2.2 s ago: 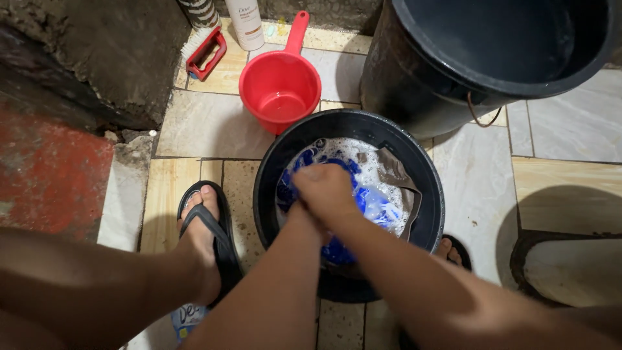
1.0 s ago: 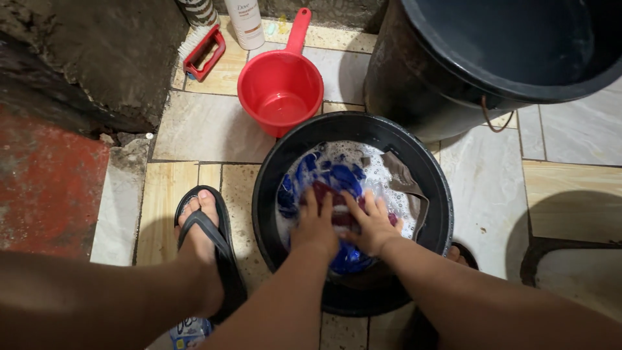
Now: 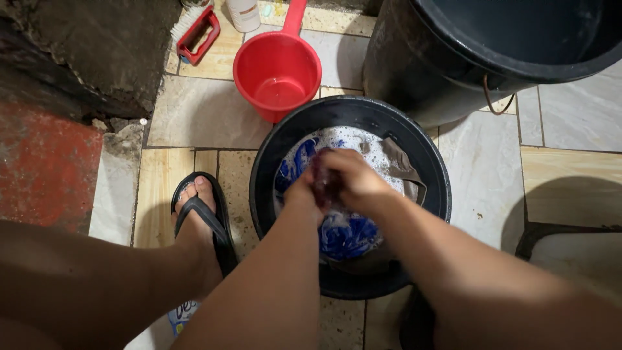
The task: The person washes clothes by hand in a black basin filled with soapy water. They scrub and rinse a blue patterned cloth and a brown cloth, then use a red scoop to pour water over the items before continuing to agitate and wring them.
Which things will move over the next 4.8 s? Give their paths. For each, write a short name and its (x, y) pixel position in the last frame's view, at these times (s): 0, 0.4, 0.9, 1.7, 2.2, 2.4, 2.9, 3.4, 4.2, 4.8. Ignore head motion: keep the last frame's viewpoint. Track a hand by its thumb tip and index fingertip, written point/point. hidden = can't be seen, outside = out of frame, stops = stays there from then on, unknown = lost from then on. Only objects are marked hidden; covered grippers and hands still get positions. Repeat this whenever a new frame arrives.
small maroon cloth: (326, 181) (341, 192) (343, 183) (338, 194) (332, 208) (352, 212) (335, 198) (341, 212) (314, 201) (339, 205)
left hand: (312, 165)/(320, 167) (327, 164)/(332, 167) (326, 166)/(322, 161) (310, 178)/(312, 185) (324, 169)/(338, 185) (345, 180)/(354, 191) (304, 176)/(308, 184) (330, 207)/(317, 215) (300, 186)/(312, 189) (335, 163)/(338, 183)
right hand: (324, 165)/(318, 169) (332, 160)/(329, 170) (353, 178)/(354, 168) (350, 200)/(352, 192) (297, 164)/(303, 171) (325, 166)/(327, 176) (353, 184)/(366, 177) (348, 222)/(333, 193) (328, 191)/(327, 189) (349, 184)/(354, 199)

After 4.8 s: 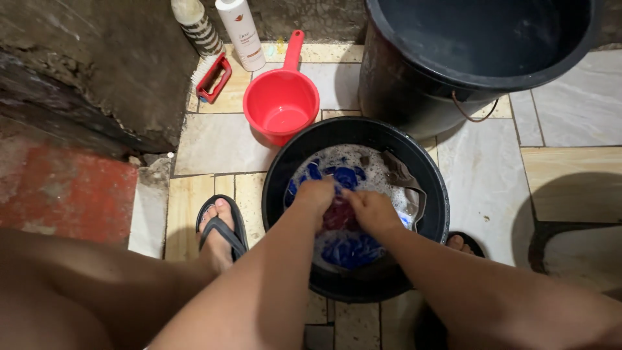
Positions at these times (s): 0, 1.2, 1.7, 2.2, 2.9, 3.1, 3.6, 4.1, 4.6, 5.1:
small maroon cloth: (337, 213) (333, 220) (326, 229) (327, 238) (334, 228) (340, 211) (337, 216) (327, 179) (341, 169) (335, 184)
left hand: (331, 175)/(336, 193) (304, 197)/(313, 207) (316, 234)/(307, 230) (319, 223)/(306, 228) (314, 200)/(326, 206) (321, 188)/(322, 197) (325, 230)/(316, 187) (334, 193)/(321, 173) (357, 164)/(340, 152) (335, 167)/(332, 167)
right hand: (344, 193)/(350, 206) (348, 199)/(355, 193) (325, 258)/(327, 228) (330, 259)/(328, 227) (320, 197)/(319, 205) (345, 191)/(349, 198) (342, 242)/(352, 215) (329, 152)/(323, 159) (352, 157)/(338, 168) (346, 172)/(330, 180)

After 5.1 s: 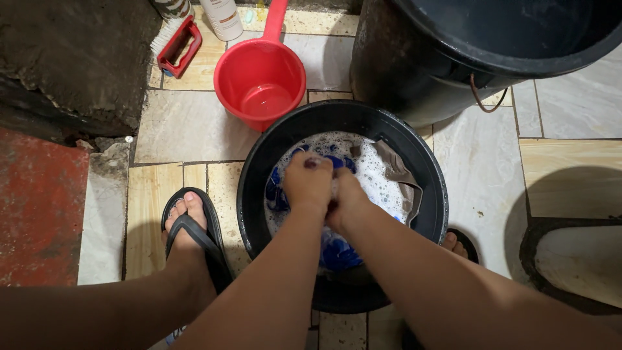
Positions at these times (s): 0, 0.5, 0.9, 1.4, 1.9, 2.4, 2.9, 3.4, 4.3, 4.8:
small maroon cloth: (326, 185) (318, 168) (313, 155) (306, 140) (274, 98) stops
brown cloth: (400, 176) (400, 176) (400, 176) (400, 176) (400, 176) (400, 176) (400, 176) (396, 188) (373, 221) (347, 286)
blue patterned cloth: (328, 224) (328, 224) (328, 224) (328, 224) (328, 224) (328, 224) (324, 208) (324, 230) (324, 203) (298, 192)
left hand: (325, 161)/(322, 160) (313, 154)/(324, 174) (305, 145)/(316, 165) (267, 79)/(289, 101) (244, 87)/(244, 87) (322, 260)/(319, 217) (337, 227)/(341, 236) (298, 238)/(294, 197) (336, 208)/(325, 213) (284, 202)/(322, 191)
right hand: (338, 166)/(319, 174) (319, 187)/(305, 193) (322, 182)/(307, 184) (340, 151)/(310, 160) (346, 169)/(340, 175) (339, 245)/(342, 205) (343, 253)/(343, 229) (372, 220)/(373, 176) (361, 213)/(360, 208) (289, 214)/(298, 209)

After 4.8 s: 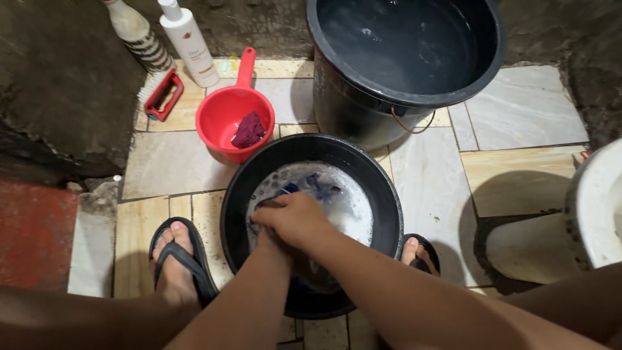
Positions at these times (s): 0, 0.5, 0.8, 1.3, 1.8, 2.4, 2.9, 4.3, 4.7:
brown cloth: (306, 262) (311, 261) (316, 250) (310, 247) (308, 245) (310, 244) (301, 254) (292, 245) (307, 248)
left hand: (260, 213)/(292, 203) (272, 197)/(293, 211) (309, 197)/(306, 219) (291, 235)/(281, 216) (285, 235)/(281, 216) (304, 203)/(304, 204) (278, 200)/(276, 209) (270, 196)/(289, 208) (284, 234)/(282, 240)
right hand: (262, 217)/(270, 215) (288, 194)/(293, 203) (316, 204)/(319, 207) (327, 218)/(326, 207) (338, 209)/(339, 208) (287, 183)/(280, 205) (306, 235)/(305, 233) (268, 199)/(271, 198) (344, 199)/(346, 197)

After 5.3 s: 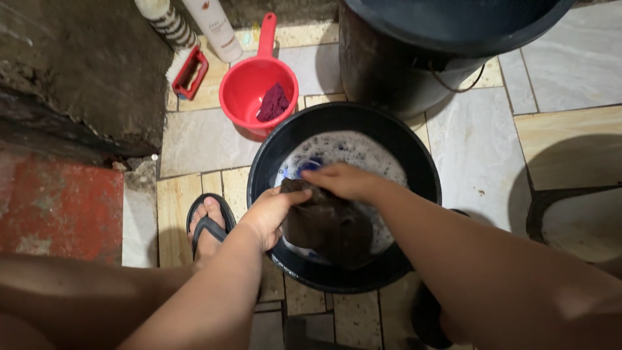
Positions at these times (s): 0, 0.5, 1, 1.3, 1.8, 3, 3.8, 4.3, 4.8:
brown cloth: (328, 224) (334, 237) (343, 246) (341, 245) (359, 240) (369, 246) (361, 240) (350, 248) (349, 246)
left hand: (307, 190)/(314, 188) (335, 210)/(323, 208) (333, 202)/(332, 218) (339, 192)/(331, 214) (307, 140)/(335, 163) (324, 171)/(344, 178) (315, 172)/(332, 167) (313, 160)/(326, 163) (313, 158)/(328, 165)
right hand: (306, 178)/(310, 185) (312, 190)/(321, 198) (324, 208)/(327, 210) (341, 200)/(344, 207) (318, 148)/(318, 178) (321, 157)/(330, 183) (311, 147)/(319, 185) (300, 146)/(310, 168) (307, 160)/(316, 174)

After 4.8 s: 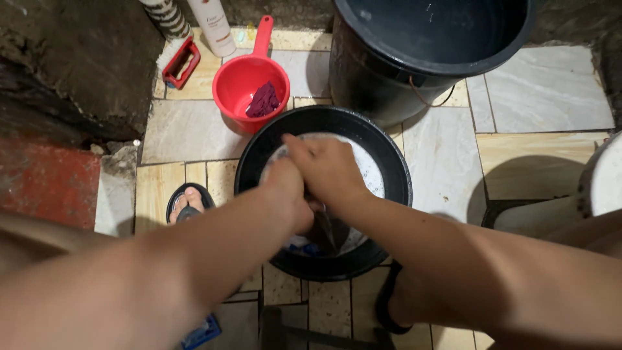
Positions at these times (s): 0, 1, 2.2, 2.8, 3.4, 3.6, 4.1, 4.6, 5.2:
brown cloth: (326, 228) (325, 202) (350, 222) (328, 213) (328, 220) (332, 216) (321, 204) (336, 233) (333, 218)
left hand: (298, 148)/(311, 155) (301, 148)/(306, 152) (326, 132)/(336, 139) (309, 148)/(317, 155) (312, 140)/(321, 144) (314, 134)/(316, 140) (287, 133)/(289, 143) (313, 143)/(320, 153) (277, 128)/(279, 125)
right hand: (293, 148)/(300, 163) (288, 138)/(288, 138) (313, 121)/(317, 146) (325, 134)/(344, 158) (310, 128)/(319, 154) (322, 132)/(331, 162) (332, 131)/(327, 141) (290, 141)/(300, 159) (315, 164)/(325, 173)

